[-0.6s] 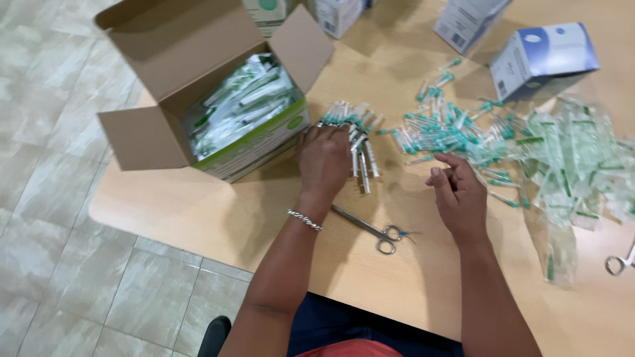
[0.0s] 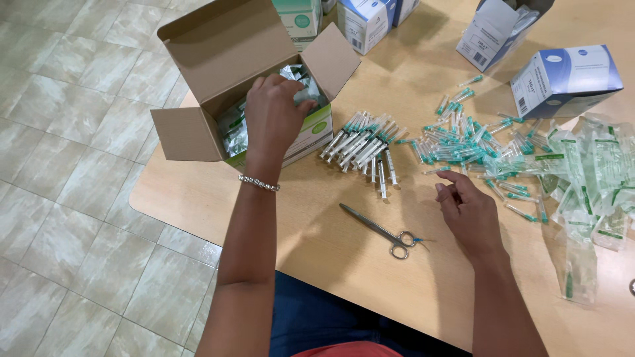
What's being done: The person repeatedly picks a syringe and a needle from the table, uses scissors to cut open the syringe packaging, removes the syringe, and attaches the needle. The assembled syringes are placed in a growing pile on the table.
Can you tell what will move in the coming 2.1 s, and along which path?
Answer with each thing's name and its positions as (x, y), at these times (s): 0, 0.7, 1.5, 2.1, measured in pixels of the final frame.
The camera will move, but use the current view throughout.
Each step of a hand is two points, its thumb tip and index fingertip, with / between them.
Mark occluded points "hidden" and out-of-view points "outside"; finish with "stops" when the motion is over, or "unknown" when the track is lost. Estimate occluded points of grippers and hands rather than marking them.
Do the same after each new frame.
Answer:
syringe in clear and green wrapper: (304, 94) (422, 148) (384, 121) (382, 121)
metal scissors: (381, 232) (381, 232) (383, 228) (409, 212)
left hand: (312, 102)/(302, 88) (389, 126)/(389, 132) (365, 126)/(361, 126) (365, 124)/(359, 124)
right hand: (442, 187)/(440, 177) (450, 196)/(452, 166) (407, 250)/(412, 236) (414, 227)/(421, 220)

